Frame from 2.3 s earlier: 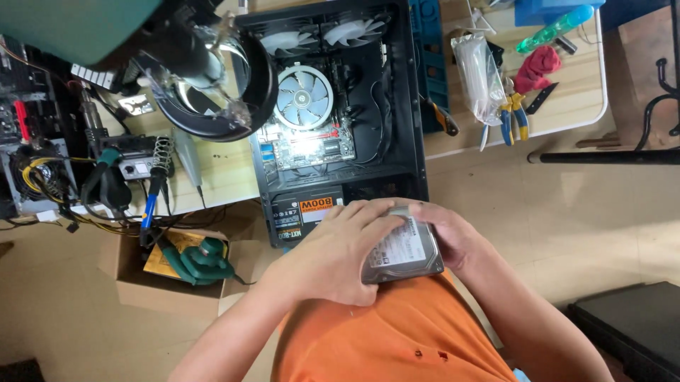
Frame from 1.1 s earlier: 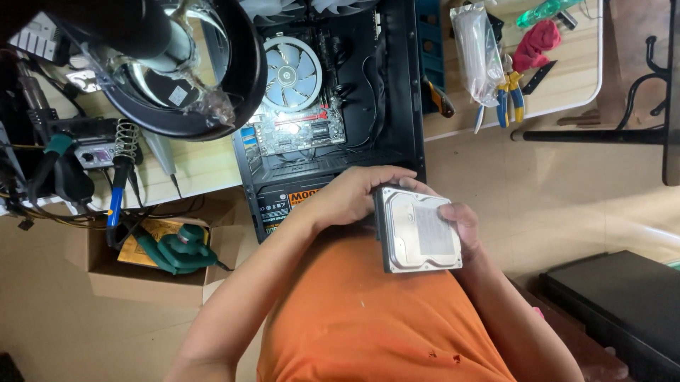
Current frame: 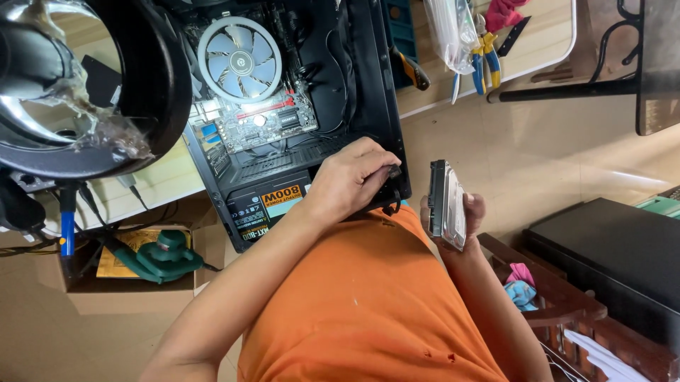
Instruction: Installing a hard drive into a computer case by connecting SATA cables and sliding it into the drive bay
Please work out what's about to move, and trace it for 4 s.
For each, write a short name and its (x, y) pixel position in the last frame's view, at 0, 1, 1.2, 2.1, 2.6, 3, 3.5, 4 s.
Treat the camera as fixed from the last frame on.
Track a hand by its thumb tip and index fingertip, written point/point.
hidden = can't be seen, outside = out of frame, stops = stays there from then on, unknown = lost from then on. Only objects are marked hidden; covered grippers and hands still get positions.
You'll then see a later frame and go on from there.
silver hard drive: (447, 205) (438, 188) (437, 187) (437, 181) (437, 181) (433, 181) (429, 180) (429, 188)
black SATA data cable with metal clip: (393, 171) (389, 172) (387, 157) (338, 149) (329, 163) (361, 180) hidden hidden
left hand: (390, 166)/(399, 161) (390, 173)/(391, 163) (386, 167)/(388, 160) (345, 158)/(349, 148) (335, 167)/(331, 151) (347, 203)/(356, 195) (388, 191)/(379, 182) (401, 196)/(400, 177)
right hand: (468, 196)/(445, 194) (460, 174)/(439, 159) (457, 173)/(438, 157) (461, 172)/(440, 141) (461, 168)/(445, 147) (454, 166)/(433, 140) (449, 168)/(420, 138) (446, 175)/(416, 148)

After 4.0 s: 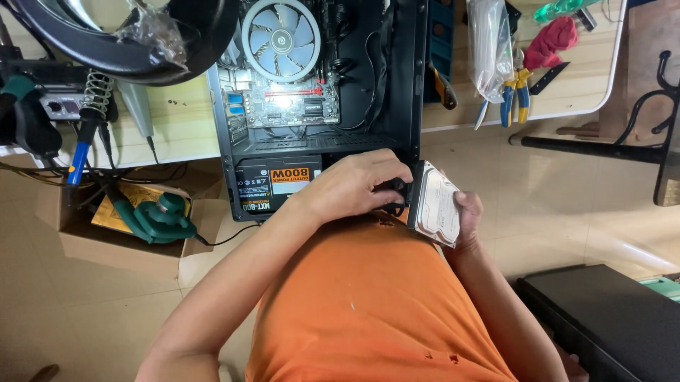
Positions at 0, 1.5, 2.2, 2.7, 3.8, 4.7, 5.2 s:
left hand: (407, 201)/(409, 182) (406, 185)/(410, 175) (405, 181)/(408, 171) (406, 181)/(409, 171) (402, 181)/(405, 168) (404, 185)/(406, 174) (402, 187)/(409, 178)
right hand: (455, 194)/(430, 162) (456, 202)/(442, 168) (456, 200)/(443, 167) (455, 201)/(443, 166) (464, 195)/(439, 182) (456, 195)/(442, 165) (459, 201)/(443, 168)

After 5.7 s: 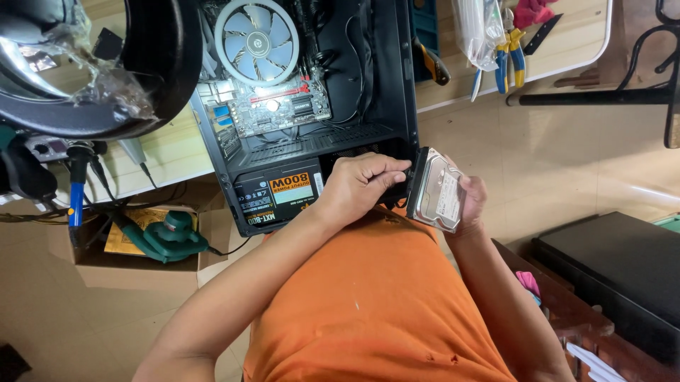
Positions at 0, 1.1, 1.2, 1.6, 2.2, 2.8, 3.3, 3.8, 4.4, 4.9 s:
silver hard drive: (436, 189) (434, 204) (434, 205) (435, 209) (393, 241) hidden hidden (385, 242) (389, 234) (421, 226)
black SATA power cable: (408, 175) (401, 197) (401, 198) (398, 202) (377, 215) (394, 205) (420, 195) (336, 209) (269, 178) (330, 175)
left hand: (403, 174)/(409, 165) (401, 188)/(406, 185) (401, 188)/(409, 185) (318, 163)/(328, 153) (295, 194)/(302, 188) (418, 239)/(418, 243) (434, 244)/(435, 247) (337, 213)/(363, 203) (283, 181)/(276, 175) (340, 177)/(336, 168)
right hand: (458, 182)/(436, 152) (460, 194)/(437, 168) (462, 196)/(439, 169) (470, 208)/(453, 174) (426, 250)/(419, 215) (386, 253)/(381, 215) (390, 255)/(379, 220) (408, 253)/(390, 217) (419, 243)/(407, 209) (456, 224)/(432, 188)

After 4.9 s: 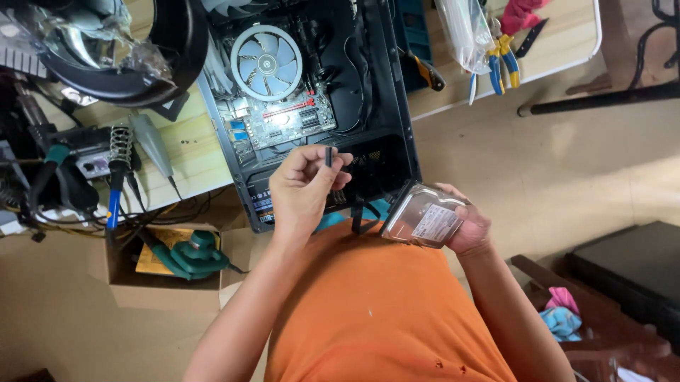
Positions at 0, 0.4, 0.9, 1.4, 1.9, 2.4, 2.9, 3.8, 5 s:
silver hard drive: (425, 215) (432, 201) (429, 204) (435, 201) (443, 193) (445, 189) (443, 185) (425, 159) (338, 122)
black SATA power cable: (328, 158) (359, 155) (332, 141) (405, 160) (390, 159) (398, 162) (392, 156) (367, 153) hidden
black flat power cable: (362, 216) (362, 216) (362, 216) (362, 216) (362, 216) (362, 214) (370, 217) (387, 224) (341, 214)
left hand: (337, 160)/(334, 152) (363, 158)/(358, 154) (351, 144)/(342, 139) (356, 151)/(392, 140) (369, 182)/(365, 185) (359, 177)/(355, 172) (357, 190)/(359, 185) (367, 233)/(356, 237) (344, 177)/(300, 93)
right hand: (459, 211)/(434, 179) (461, 196)/(432, 165) (460, 196)/(426, 173) (462, 197)/(421, 173) (472, 188)/(439, 171) (470, 184)/(443, 168) (468, 180)/(443, 168) (454, 140)/(422, 121) (364, 216)/(350, 184)

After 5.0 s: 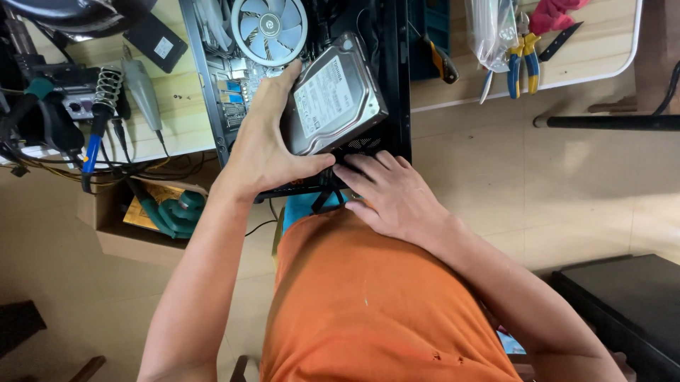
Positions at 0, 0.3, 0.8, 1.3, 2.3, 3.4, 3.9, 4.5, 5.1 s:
silver hard drive: (331, 98) (384, 145) (422, 147) (423, 153) outside (472, 14) stops
black SATA power cable: hidden hidden (370, 128) (364, 127) (328, 144) hidden (350, 193) (362, 212) (341, 240)
black flat power cable: (327, 199) (327, 199) (327, 199) (327, 199) (327, 199) (327, 199) (330, 184) (329, 211) (311, 213)
left hand: (329, 158)/(296, 60) (356, 194)/(362, 92) (373, 131)/(377, 125) (358, 140)/(367, 145) (334, 149)/(337, 135) (301, 148)/(307, 144) (335, 175)/(324, 161) (346, 212)/(334, 203) (300, 209)/(314, 220)
right hand: (347, 203)/(338, 167) (437, 150)/(401, 119) (450, 147)/(438, 132) (447, 153)/(445, 128) (487, 4)/outside (386, 186)/(381, 164) (360, 206)/(369, 202) (394, 238)/(396, 242) (361, 203)/(349, 201)

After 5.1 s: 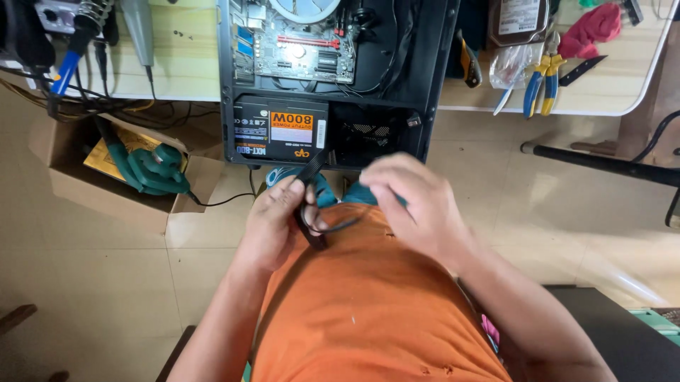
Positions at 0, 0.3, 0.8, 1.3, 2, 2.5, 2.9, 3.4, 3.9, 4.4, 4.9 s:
black SATA power cable: (345, 224) (369, 198) (378, 170) (326, 187) (374, 225) (384, 253) (439, 207) (399, 168) (399, 168) (410, 203) (383, 210)
black flat power cable: (306, 191) (300, 181) (280, 176) (300, 184) (337, 195) (308, 181) (275, 178) (262, 178) (258, 151) (310, 193) (310, 193)
left hand: (301, 184)/(313, 198) (311, 178)/(312, 173) (271, 158)/(288, 146) (312, 192)/(324, 188) (352, 209)/(364, 221) (327, 197)/(333, 200) (265, 177)/(283, 193) (257, 183)/(277, 178) (247, 159)/(259, 148) (239, 159)/(232, 137) (347, 158)/(362, 144)
right hand: (373, 189)/(359, 184) (387, 151)/(387, 156) (390, 182)/(383, 171) (344, 221)/(323, 223) (393, 275)/(370, 249) (438, 267)/(424, 240) (476, 239)/(471, 238) (438, 157)/(448, 124) (412, 149)/(424, 128) (402, 218)/(404, 216) (395, 243)/(388, 236)

